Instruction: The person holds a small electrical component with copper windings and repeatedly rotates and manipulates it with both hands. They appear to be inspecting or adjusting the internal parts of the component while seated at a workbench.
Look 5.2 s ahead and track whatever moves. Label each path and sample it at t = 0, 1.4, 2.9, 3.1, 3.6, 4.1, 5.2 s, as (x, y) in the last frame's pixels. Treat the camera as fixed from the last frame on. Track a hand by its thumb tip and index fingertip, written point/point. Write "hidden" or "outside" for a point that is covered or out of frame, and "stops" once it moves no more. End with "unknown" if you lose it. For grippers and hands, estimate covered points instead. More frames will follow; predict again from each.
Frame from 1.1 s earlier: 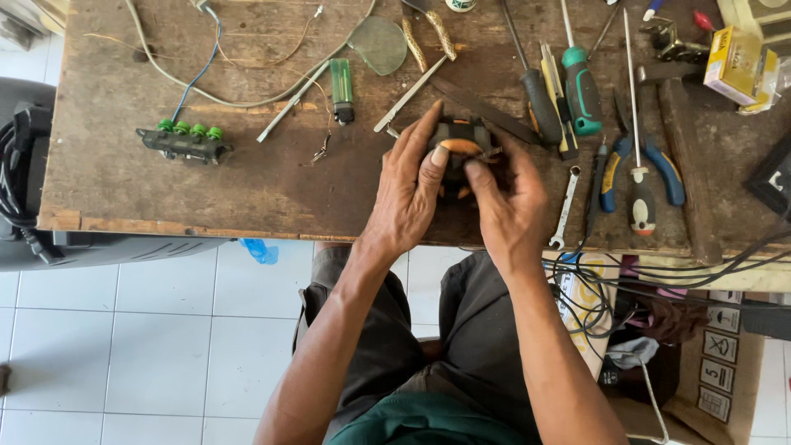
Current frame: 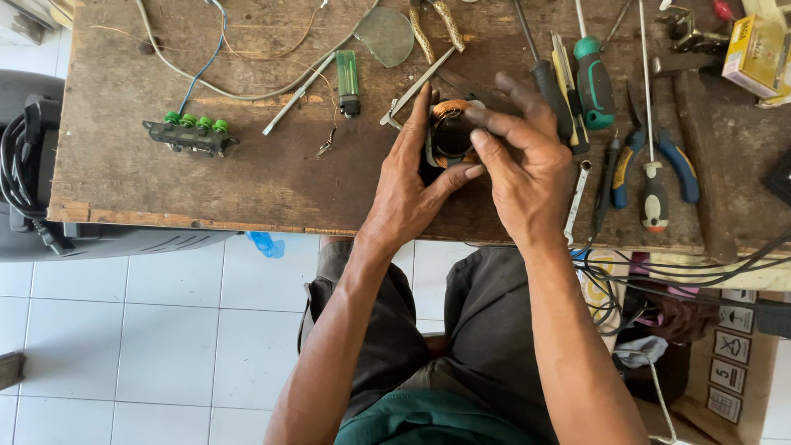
small motor stator with copper windings: (454, 133) (456, 138) (454, 146) (454, 149) (458, 150) (454, 146) (452, 145)
left hand: (475, 167)/(423, 86) (471, 169)/(431, 86) (466, 176)/(447, 101) (468, 179)/(450, 102) (470, 180)/(450, 105) (466, 172)/(440, 96) (468, 173)/(440, 96)
right hand: (480, 132)/(470, 111) (498, 138)/(476, 126) (489, 133)/(493, 130) (487, 135)/(495, 130) (492, 137)/(488, 133) (508, 137)/(487, 132) (482, 149)/(473, 136)

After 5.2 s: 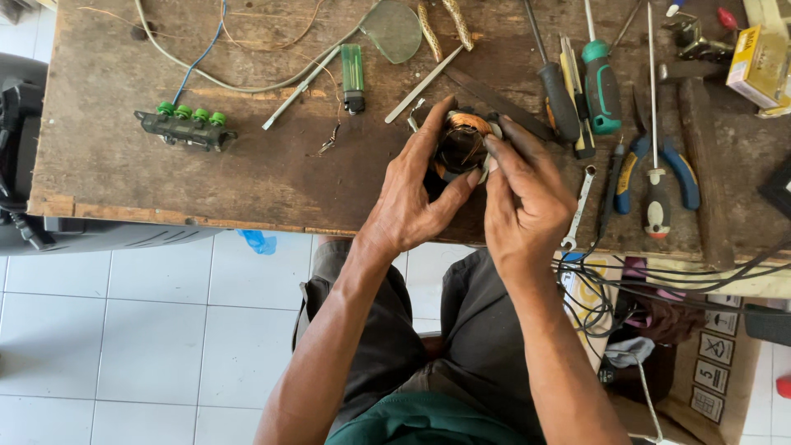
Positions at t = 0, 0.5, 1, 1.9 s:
right hand: (495, 152)/(485, 139) (490, 158)/(487, 144) (490, 155)/(486, 144) (487, 171)/(482, 160)

